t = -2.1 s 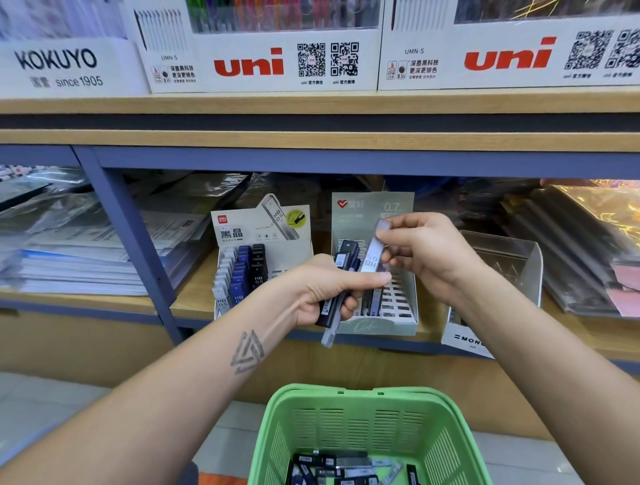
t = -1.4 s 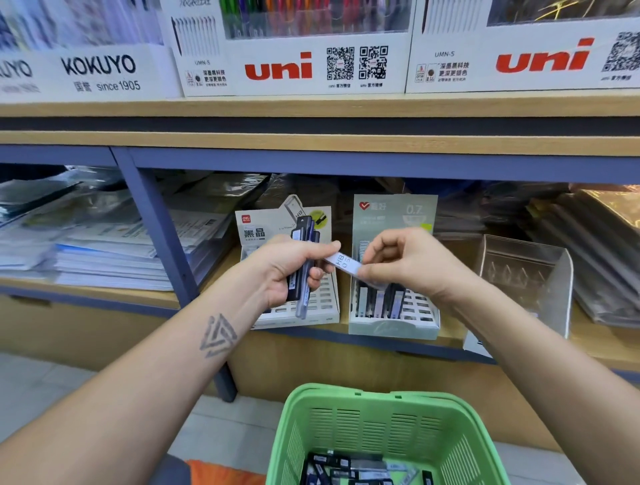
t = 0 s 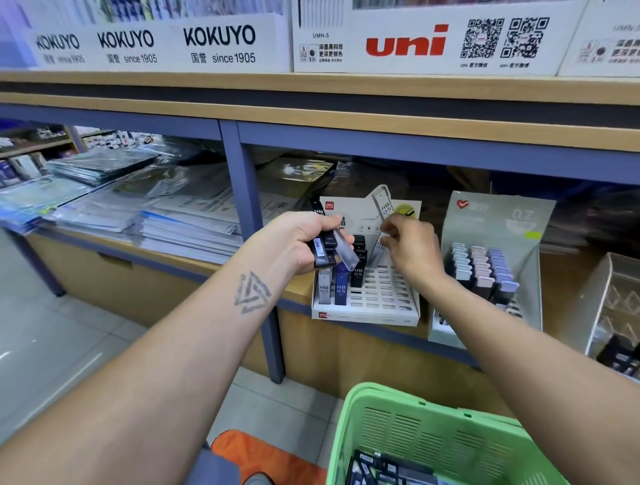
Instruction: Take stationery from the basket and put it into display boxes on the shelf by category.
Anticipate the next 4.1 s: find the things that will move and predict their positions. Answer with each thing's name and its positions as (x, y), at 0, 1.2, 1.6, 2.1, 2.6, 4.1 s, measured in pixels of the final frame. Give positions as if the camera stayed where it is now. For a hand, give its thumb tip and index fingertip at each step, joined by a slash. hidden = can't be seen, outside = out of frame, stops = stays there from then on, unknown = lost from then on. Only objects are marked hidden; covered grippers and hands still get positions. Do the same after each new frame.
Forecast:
first bunch of pencil lead cases: (326, 245) (335, 242) (343, 245) (348, 241) (345, 238) (359, 257)
translucent grey lead case: (344, 250) (352, 252) (363, 257) (382, 248) (386, 244) hidden
black HB lead case: hidden hidden hidden (359, 226) (356, 225) (380, 245)
blue HB lead case: hidden hidden hidden (342, 242) (342, 233) (366, 245)
left hand: (342, 226)/(345, 232) (351, 226)/(353, 230) (366, 229)/(368, 232) (376, 237)/(373, 235) (371, 237)/(369, 234) (390, 242)/(393, 248)
right hand: (389, 236)/(384, 230) (381, 243)/(374, 235) (363, 267)/(369, 256) (379, 271)/(378, 263) (385, 220)/(386, 214) (386, 224)/(384, 217)

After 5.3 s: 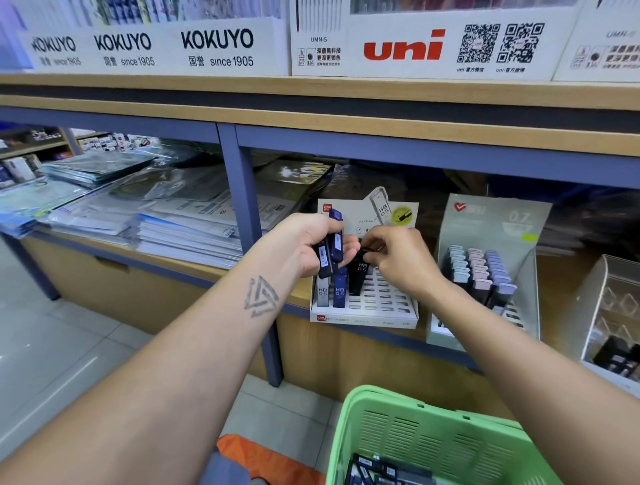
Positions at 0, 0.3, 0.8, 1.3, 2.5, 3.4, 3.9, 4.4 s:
first bunch of pencil lead cases: (328, 248) (325, 248) (336, 257) (342, 262) (337, 253) (338, 257) (338, 263) hidden
blue HB lead case: (336, 236) (332, 235) (356, 244) (366, 251) (383, 250) (380, 253) (387, 254) (387, 254)
black HB lead case: hidden hidden hidden hidden hidden hidden (359, 255) (377, 243)
left hand: (342, 230)/(349, 240) (340, 229)/(347, 239) (364, 242)/(371, 249) (372, 248)/(373, 252) (352, 239)/(358, 238) (350, 246)/(362, 247) (360, 253)/(376, 251) (358, 245)/(364, 247)
right hand: (366, 256)/(361, 248) (365, 262)/(354, 258) (367, 223)/(362, 226) (373, 225)/(367, 224) (396, 237)/(390, 234) (394, 242)/(386, 233) (367, 231)/(367, 227) (390, 223)/(392, 215)

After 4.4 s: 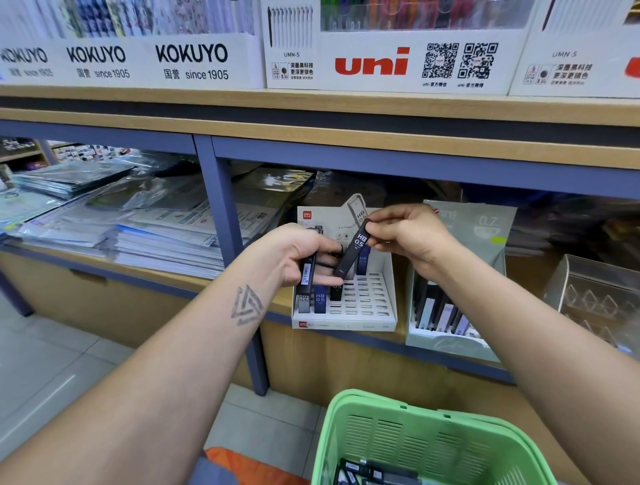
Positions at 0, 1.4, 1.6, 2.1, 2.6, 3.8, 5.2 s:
black HB lead case: (353, 249) (335, 289) (335, 289) hidden hidden hidden hidden
black HB lead case: (307, 270) (327, 266) (327, 262) (345, 265) (339, 289) (338, 291) (315, 282)
left hand: (336, 251)/(342, 254) (335, 256)/(338, 250) (336, 251)/(348, 252) (329, 260)/(333, 257) (310, 274)/(311, 285) (305, 276)/(317, 273) outside
right hand: (367, 230)/(368, 222) (342, 242)/(334, 233) (347, 248)/(340, 236) (356, 240)/(354, 235) (340, 273)/(337, 267) (348, 275)/(338, 274) outside

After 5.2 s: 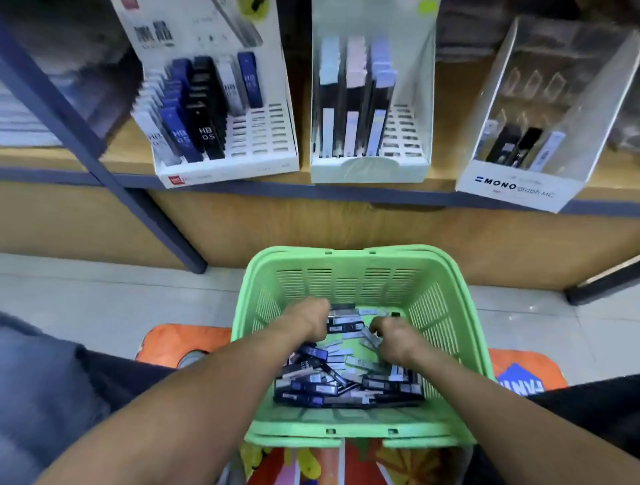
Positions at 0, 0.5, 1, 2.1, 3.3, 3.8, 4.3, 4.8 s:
left hand: (315, 333)/(322, 324) (302, 400)/(322, 344) (328, 377)/(317, 332) (340, 386)/(335, 356) (357, 346)/(337, 347) (358, 344)/(334, 343) (355, 346)/(349, 341) (352, 334)/(355, 324)
right hand: (382, 342)/(373, 335) (399, 388)/(361, 336) (381, 364)/(366, 317) (366, 368)/(367, 346) (355, 368)/(352, 363) (359, 355)/(354, 346) (361, 326)/(351, 302) (352, 310)/(325, 290)

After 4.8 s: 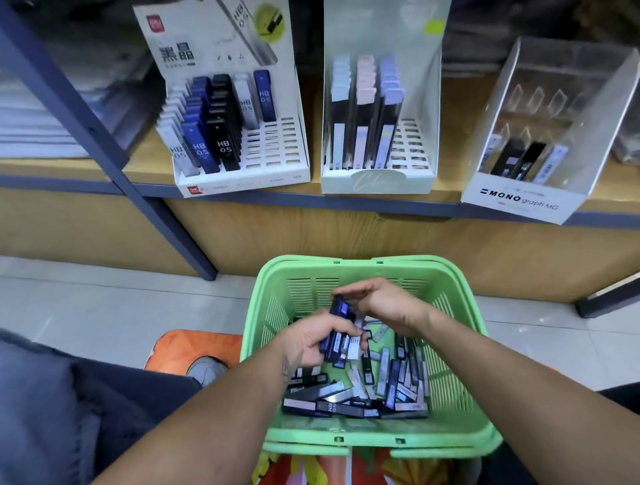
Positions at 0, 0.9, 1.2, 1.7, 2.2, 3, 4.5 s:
second bunch of pencil lead cases: (342, 332) (260, 166) (228, 129) (142, 68) (140, 63) (182, 88) (371, 64)
translucent grey lead case: hidden (291, 154) (271, 109) (253, 82) (243, 99) hidden (246, 105)
small light blue lead case: hidden hidden hidden hidden hidden (193, 33) (451, 38)
left hand: (359, 338)/(362, 328) (295, 166)/(291, 157) (257, 128)/(265, 129) (167, 61)/(169, 49) (170, 59)/(172, 54) (221, 93)/(231, 89) (420, 70)/(416, 64)
right hand: (360, 314)/(333, 294) (302, 190)/(297, 157) (313, 118)/(295, 102) (257, 48)/(250, 38) (247, 66)/(233, 66) (231, 48)/(227, 49) (443, 85)/(419, 39)

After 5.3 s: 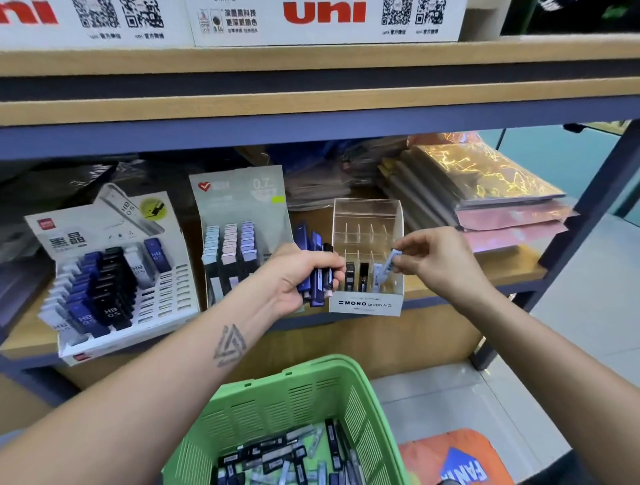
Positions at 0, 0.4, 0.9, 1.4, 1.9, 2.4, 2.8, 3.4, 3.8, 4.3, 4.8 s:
second bunch of pencil lead cases: (313, 266) (317, 273) (317, 275) (300, 278) (295, 276) (299, 271) (295, 274) (310, 287) (313, 289) (310, 289) (306, 287)
small light blue lead case: (387, 267) (378, 278) (377, 279) (377, 279) (377, 279) (377, 279) (377, 279) (377, 279) (377, 279) hidden hidden
small pale pink lead case: hidden hidden hidden (320, 293) (328, 269) (340, 261) (359, 242) (392, 277) (392, 278) hidden hidden
small black lead case: hidden hidden hidden hidden hidden hidden hidden hidden hidden (326, 288) (336, 278)
left hand: (345, 268)/(342, 269) (349, 275)/(345, 276) (344, 275)/(344, 275) (324, 279)/(334, 272) (322, 282)/(319, 272) (330, 277)/(323, 266) (324, 277)/(319, 269) (339, 292)/(336, 287) (343, 296)/(340, 289) (333, 279)/(334, 276) (334, 278)/(342, 280)
right hand: (394, 259)/(393, 252) (386, 276)/(383, 272) (389, 272)/(382, 266) (322, 313)/(314, 260) (332, 298)/(326, 246) (342, 262)/(348, 239) (361, 232)/(361, 229) (392, 262)/(390, 257) (391, 268)/(394, 260) (327, 304)/(323, 269) (330, 312)/(334, 260)

